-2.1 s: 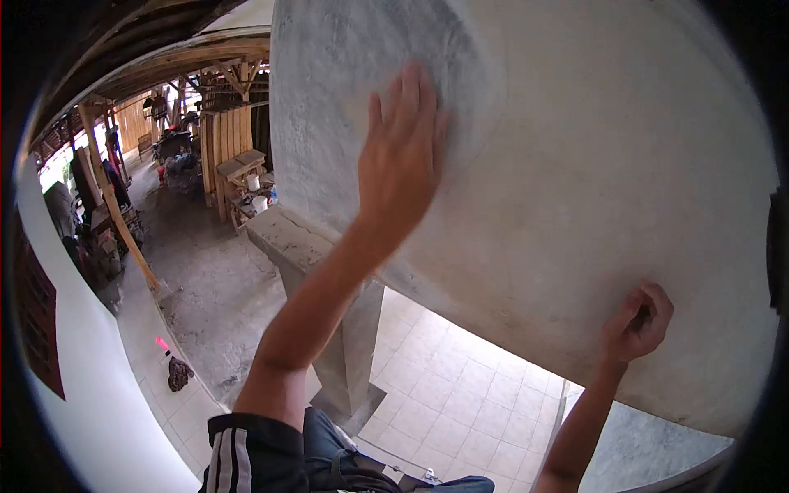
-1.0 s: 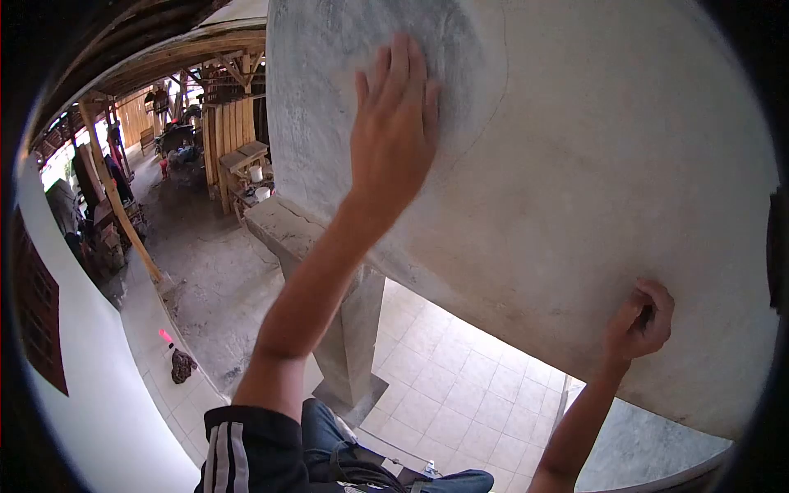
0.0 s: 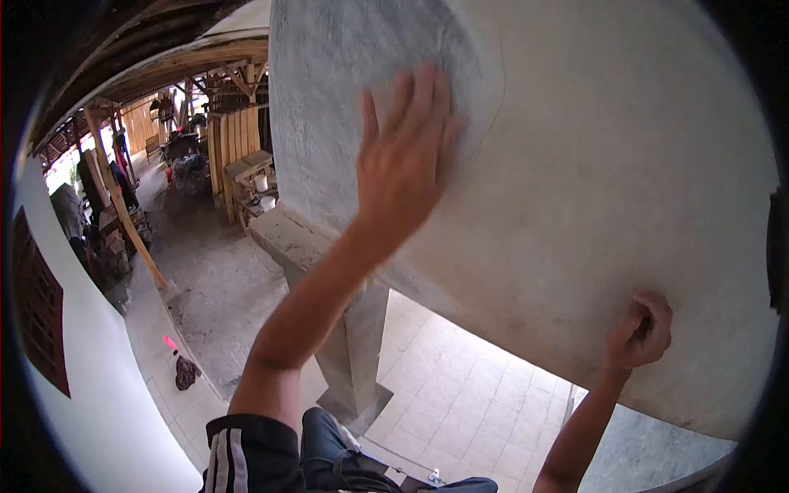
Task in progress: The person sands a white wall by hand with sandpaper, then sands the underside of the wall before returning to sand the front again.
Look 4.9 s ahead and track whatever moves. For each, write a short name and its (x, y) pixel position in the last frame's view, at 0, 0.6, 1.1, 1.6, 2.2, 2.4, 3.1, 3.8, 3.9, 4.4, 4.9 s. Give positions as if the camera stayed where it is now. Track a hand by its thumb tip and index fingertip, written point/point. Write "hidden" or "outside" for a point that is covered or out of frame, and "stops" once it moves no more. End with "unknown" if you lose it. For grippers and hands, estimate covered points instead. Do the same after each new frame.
folded gray sandpaper sheet: (401, 113) (403, 119) (404, 130) (402, 65) (435, 138) (435, 127) (437, 85) (445, 102) (438, 81) (444, 144) (419, 155)
left hand: (451, 125)/(440, 76) (453, 131)/(442, 84) (451, 148)/(443, 103) (457, 79)/(444, 30) (484, 164)/(482, 116) (483, 126)/(483, 78) (513, 116)/(501, 67) (496, 140)/(493, 90) (498, 108)/(490, 58) (490, 178)/(483, 130) (451, 166)/(442, 123)

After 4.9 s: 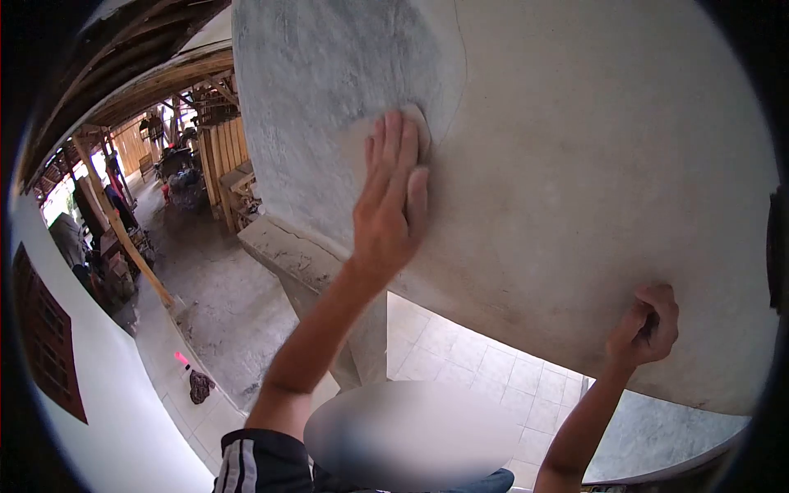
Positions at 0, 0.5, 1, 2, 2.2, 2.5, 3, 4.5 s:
folded gray sandpaper sheet: (385, 148) (344, 91) (342, 116) (370, 119) (392, 155) (398, 111) (412, 146) (460, 277)
left hand: (420, 155)/(406, 111) (406, 116)/(369, 65) (403, 134)/(364, 80) (433, 145)/(392, 87) (445, 194)/(407, 137) (463, 161)/(418, 96) (472, 179)/(434, 116) (451, 325)/(480, 283)
right hand: (644, 301)/(638, 292) (648, 298)/(643, 287) (652, 300)/(646, 290) (649, 299)/(642, 290) (649, 299)/(642, 290) (651, 300)/(647, 286) (647, 305)/(644, 291) (601, 314)/(611, 290)

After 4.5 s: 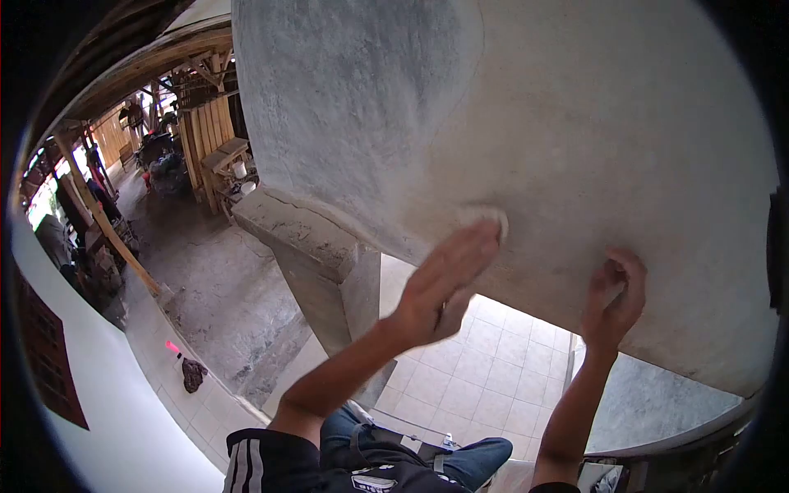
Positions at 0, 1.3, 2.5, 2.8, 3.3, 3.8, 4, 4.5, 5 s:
folded gray sandpaper sheet: (475, 234) (469, 289) (461, 288) (467, 295) (483, 305) (475, 302) (456, 288) (439, 280) (448, 281)
left hand: (467, 280)/(494, 240) (392, 342)/(394, 337) (390, 344)/(394, 340) (351, 360)/(353, 357) (298, 401)/(296, 402) (295, 409)/(294, 412) (310, 396)/(312, 397) (309, 385)/(313, 387) (315, 377)/(318, 381)
right hand: (599, 274)/(608, 251) (454, 299)/(450, 282) (450, 305)/(438, 287) (452, 309)/(444, 289) (463, 315)/(455, 298) (461, 313)/(451, 295) (446, 304)/(437, 285) (430, 296)/(417, 277) (441, 295)/(428, 275)

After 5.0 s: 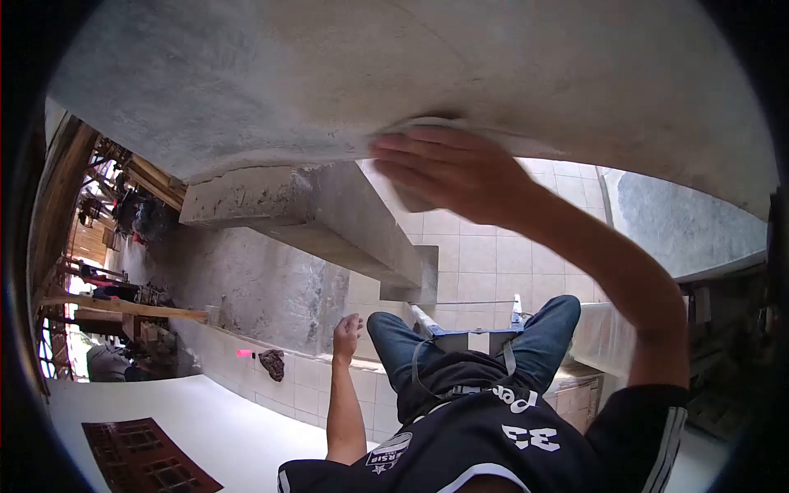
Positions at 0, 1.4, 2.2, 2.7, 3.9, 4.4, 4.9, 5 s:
folded gray sandpaper sheet: (417, 158) (371, 148) (453, 160) (370, 155) (385, 148) (391, 146) (396, 141) (474, 147)
left hand: (355, 317)/(360, 318) (288, 103)/(205, 47) (270, 115)/(213, 61) (227, 126)/(202, 76) unknown
right hand: (419, 180)/(383, 164) (384, 178)/(352, 165) (435, 185)/(404, 161) (367, 175)/(334, 159) (405, 173)/(370, 147) (400, 179)/(364, 145) (399, 174)/(363, 144) (460, 175)/(428, 149)

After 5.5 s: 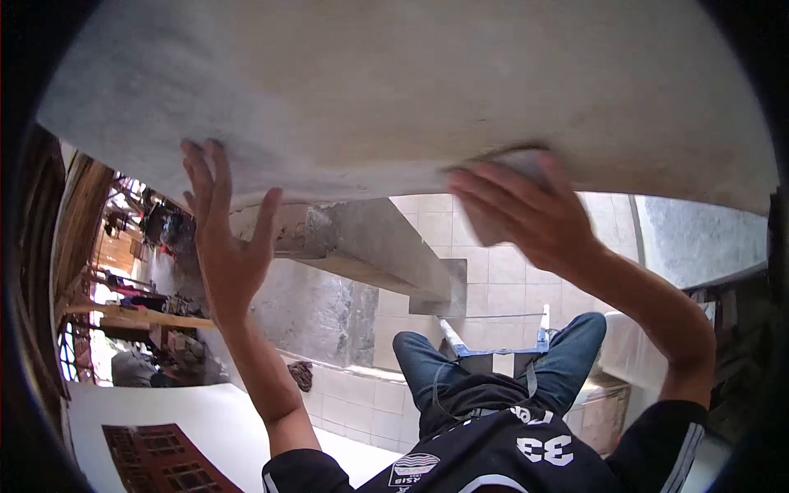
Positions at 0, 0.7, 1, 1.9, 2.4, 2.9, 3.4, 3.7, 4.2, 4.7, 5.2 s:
folded gray sandpaper sheet: (498, 187) (475, 197) (477, 191) (467, 190) (460, 185) (469, 184) (416, 191) (437, 186) (416, 188) (428, 184) (407, 191)
right hand: (486, 213)/(454, 188) (455, 223)/(431, 190) (469, 218)/(434, 191) (460, 226)/(427, 199) (460, 215)/(417, 193) (468, 215)/(418, 201) (430, 220)/(381, 203) (436, 221)/(393, 201) (429, 220)/(381, 206) (435, 216)/(392, 206) (413, 229)/(373, 209)

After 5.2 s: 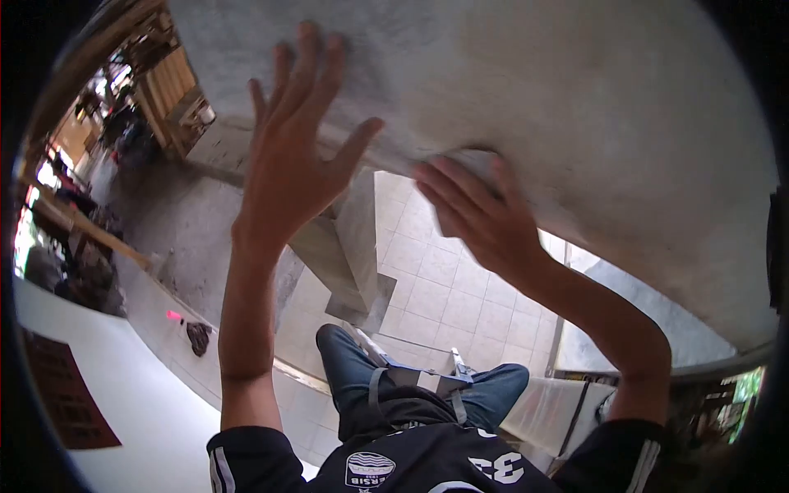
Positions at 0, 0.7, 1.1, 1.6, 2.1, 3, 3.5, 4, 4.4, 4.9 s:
folded gray sandpaper sheet: (461, 182) (521, 211) (507, 199) (468, 182) (476, 258) (461, 247) (492, 222) (505, 230) (518, 237) (514, 230)
right hand: (446, 218)/(425, 183) (495, 237)/(483, 204) (483, 230)/(472, 197) (451, 220)/(444, 177) (455, 290)/(459, 257) (487, 228)/(477, 241) (514, 206)/(504, 221) (530, 212)/(512, 239) (539, 218)/(520, 241) (527, 214)/(508, 227)

